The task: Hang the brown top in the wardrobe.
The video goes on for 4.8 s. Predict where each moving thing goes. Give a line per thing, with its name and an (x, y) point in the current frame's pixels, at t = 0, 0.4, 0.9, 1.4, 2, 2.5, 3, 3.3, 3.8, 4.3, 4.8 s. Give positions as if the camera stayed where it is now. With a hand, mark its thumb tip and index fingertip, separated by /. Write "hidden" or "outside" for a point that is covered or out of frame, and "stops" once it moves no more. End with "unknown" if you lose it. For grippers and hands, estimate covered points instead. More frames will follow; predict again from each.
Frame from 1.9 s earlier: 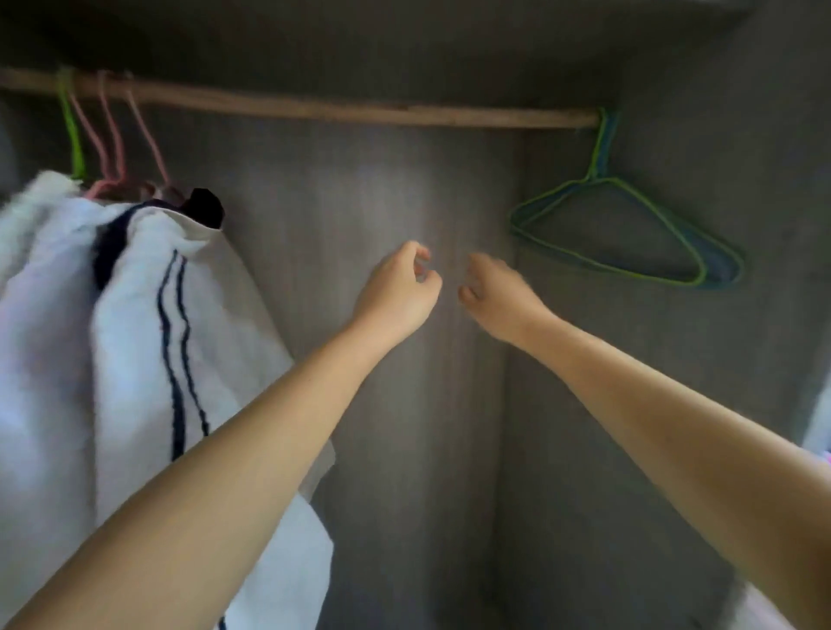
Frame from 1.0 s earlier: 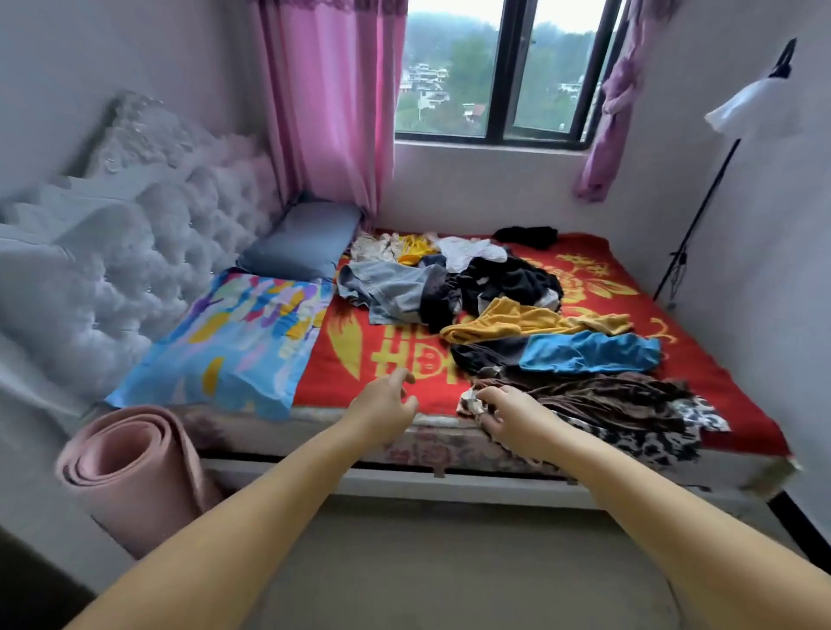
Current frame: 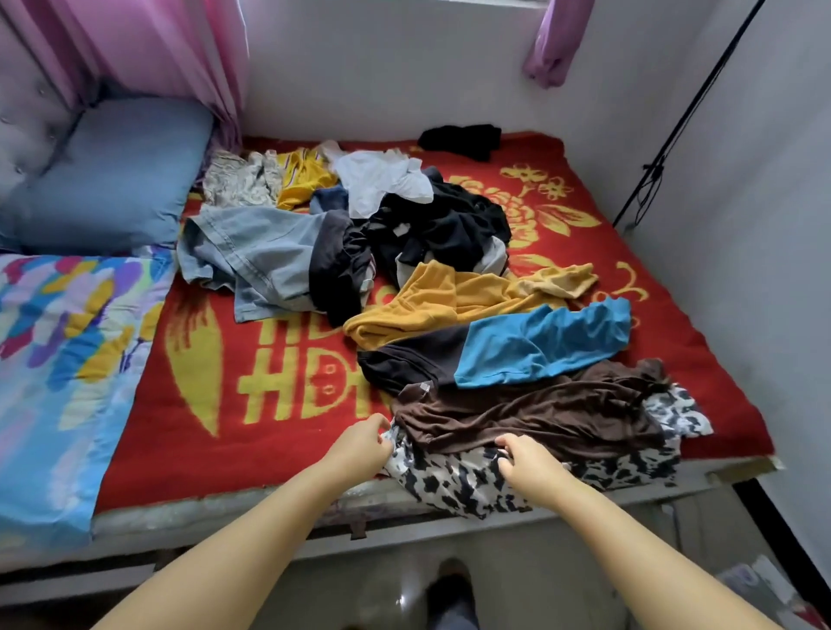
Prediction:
brown top: (530, 413) (530, 413) (527, 409) (489, 372) (378, 294) hidden hidden hidden hidden hidden hidden
left hand: (386, 437)/(392, 425) (413, 403)/(413, 402) (414, 413)/(414, 415) (420, 361)/(426, 352) (337, 411)/(383, 361) outside unknown
right hand: (500, 455)/(495, 437) (480, 406)/(473, 400) (458, 408)/(455, 392) (489, 330)/(478, 327) (372, 164)/(354, 143) unknown

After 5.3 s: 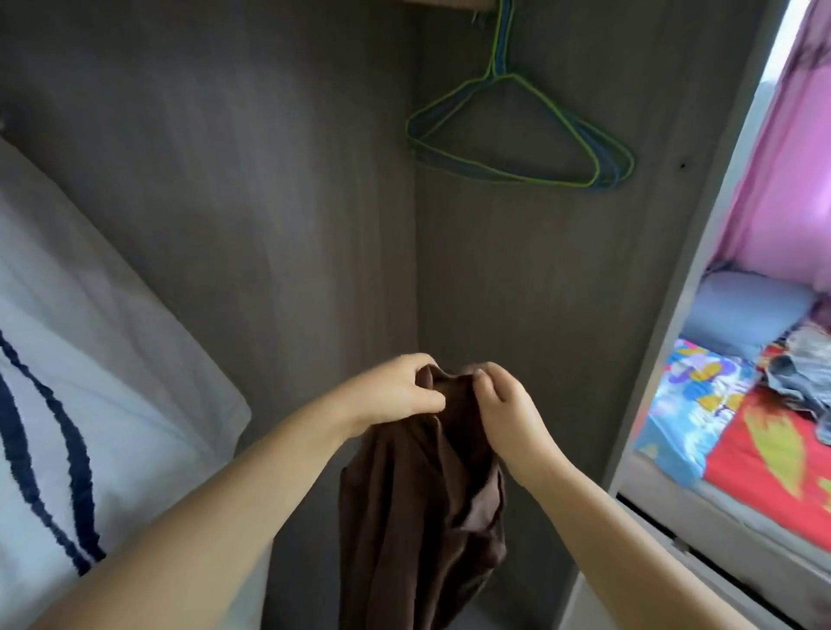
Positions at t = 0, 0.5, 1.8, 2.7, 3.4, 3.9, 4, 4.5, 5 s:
brown top: (418, 500) (504, 463) (393, 424) (363, 482) (467, 467) (452, 416) (400, 396) (189, 326) (134, 357)
bright green hanger: (504, 130) (504, 130) (456, 262) (403, 332) (507, 398) (413, 303) (367, 274) (20, 8) outside
left hand: (438, 403)/(437, 399) (437, 350)/(450, 355) (399, 336)/(397, 342) (374, 344)/(376, 353) (324, 344)/(338, 339) (354, 298)/(355, 283) (348, 284)/(352, 267) (135, 200)/(87, 81) (79, 214)/(26, 107)
right hand: (472, 369)/(462, 390) (581, 415)/(572, 426) (503, 239)/(481, 256) (483, 328)/(454, 376) (485, 375)/(501, 418) (421, 293)/(398, 283) (372, 265)/(355, 253) (25, 28)/(27, 19) outside/(2, 63)

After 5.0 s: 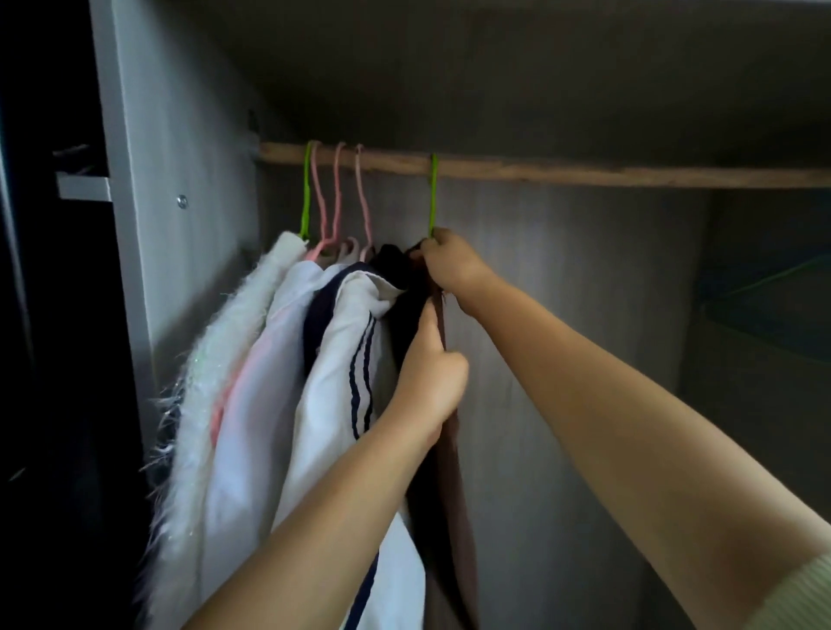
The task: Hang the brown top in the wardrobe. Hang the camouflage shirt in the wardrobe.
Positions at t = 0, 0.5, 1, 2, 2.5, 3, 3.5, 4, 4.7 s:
brown top: (444, 481) (414, 446) stops
left hand: (451, 361)/(440, 285) (691, 418)/(701, 341) unknown
right hand: (427, 246)/(420, 249) (681, 384)/(684, 347) unknown

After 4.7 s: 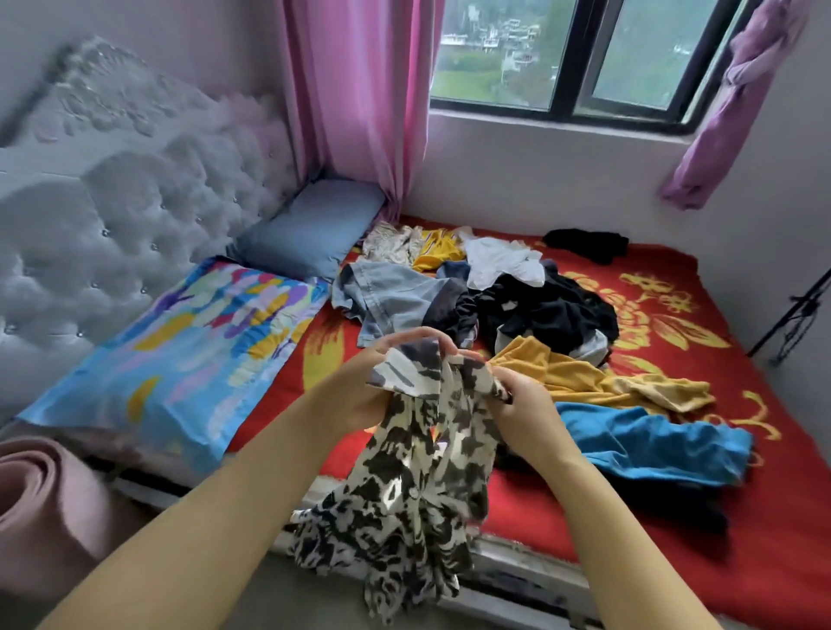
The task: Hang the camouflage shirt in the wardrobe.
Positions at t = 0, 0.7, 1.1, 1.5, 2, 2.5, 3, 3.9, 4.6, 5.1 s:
camouflage shirt: (409, 481) (504, 465) (428, 513) outside hidden hidden hidden hidden hidden hidden
left hand: (438, 380)/(459, 355) (462, 328)/(473, 337) (293, 463)/(272, 414) outside unknown
right hand: (480, 392)/(467, 388) (512, 360)/(510, 358) (424, 358)/(417, 366) outside unknown

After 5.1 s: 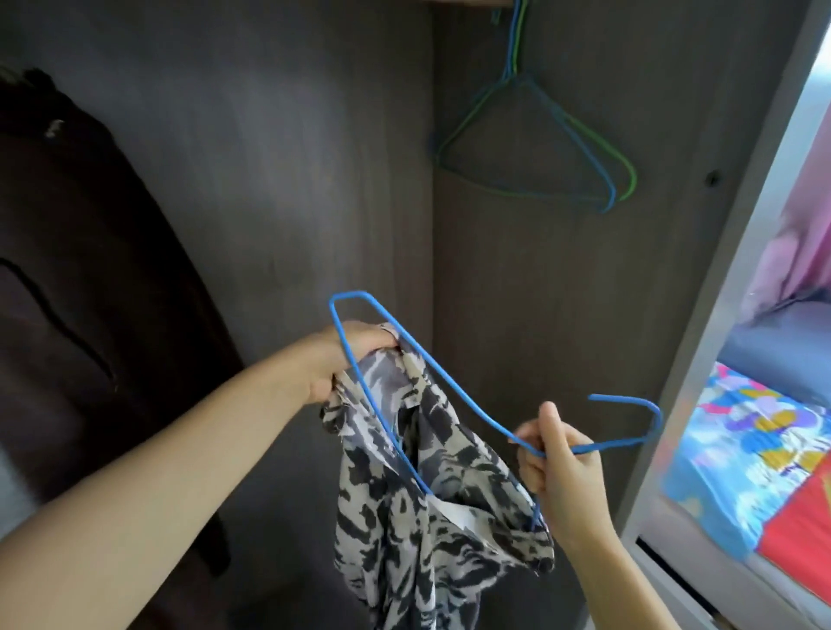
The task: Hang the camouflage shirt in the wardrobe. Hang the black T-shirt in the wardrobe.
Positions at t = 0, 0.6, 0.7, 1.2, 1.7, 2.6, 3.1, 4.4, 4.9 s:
camouflage shirt: (422, 507) (466, 539) (467, 543) (469, 529) (456, 476) (263, 223) (184, 322) hidden hidden
blue hanger: (461, 435) (515, 484) (511, 489) (498, 473) (467, 398) outside outside hidden hidden
left hand: (398, 342)/(405, 350) (418, 435)/(427, 432) (432, 449)/(427, 432) (425, 420)/(408, 427) (393, 358)/(375, 376) (238, 188)/(231, 173) (91, 252)/(113, 236) outside outside
right hand: (542, 403)/(514, 445) (494, 428)/(479, 450) (487, 431)/(472, 448) (582, 505)/(622, 515) (533, 404)/(514, 389) (221, 31)/(166, 40) (82, 163)/(101, 205) outside outside

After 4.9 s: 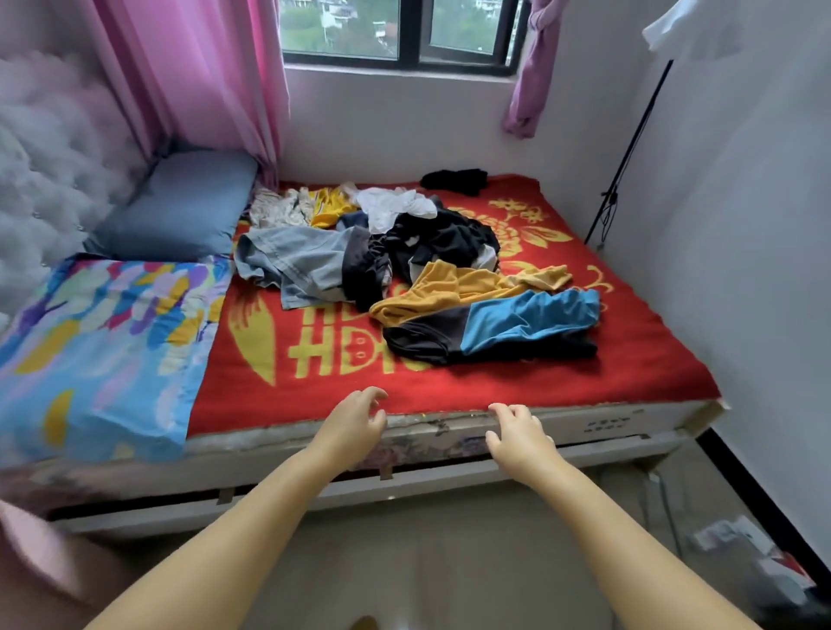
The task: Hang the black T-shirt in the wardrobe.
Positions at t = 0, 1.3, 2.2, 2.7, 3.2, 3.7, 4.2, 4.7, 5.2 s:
black and blue T-shirt: (493, 327) (495, 325) (450, 341) (332, 404) outside hidden hidden hidden hidden
left hand: (383, 404)/(387, 390) (402, 347)/(400, 342) (388, 349)/(389, 364) (156, 463)/(171, 426) outside unknown
right hand: (488, 426)/(490, 404) (456, 345)/(447, 343) (425, 288)/(417, 311) (307, 360)/(298, 361) (161, 544)/(192, 542) unknown

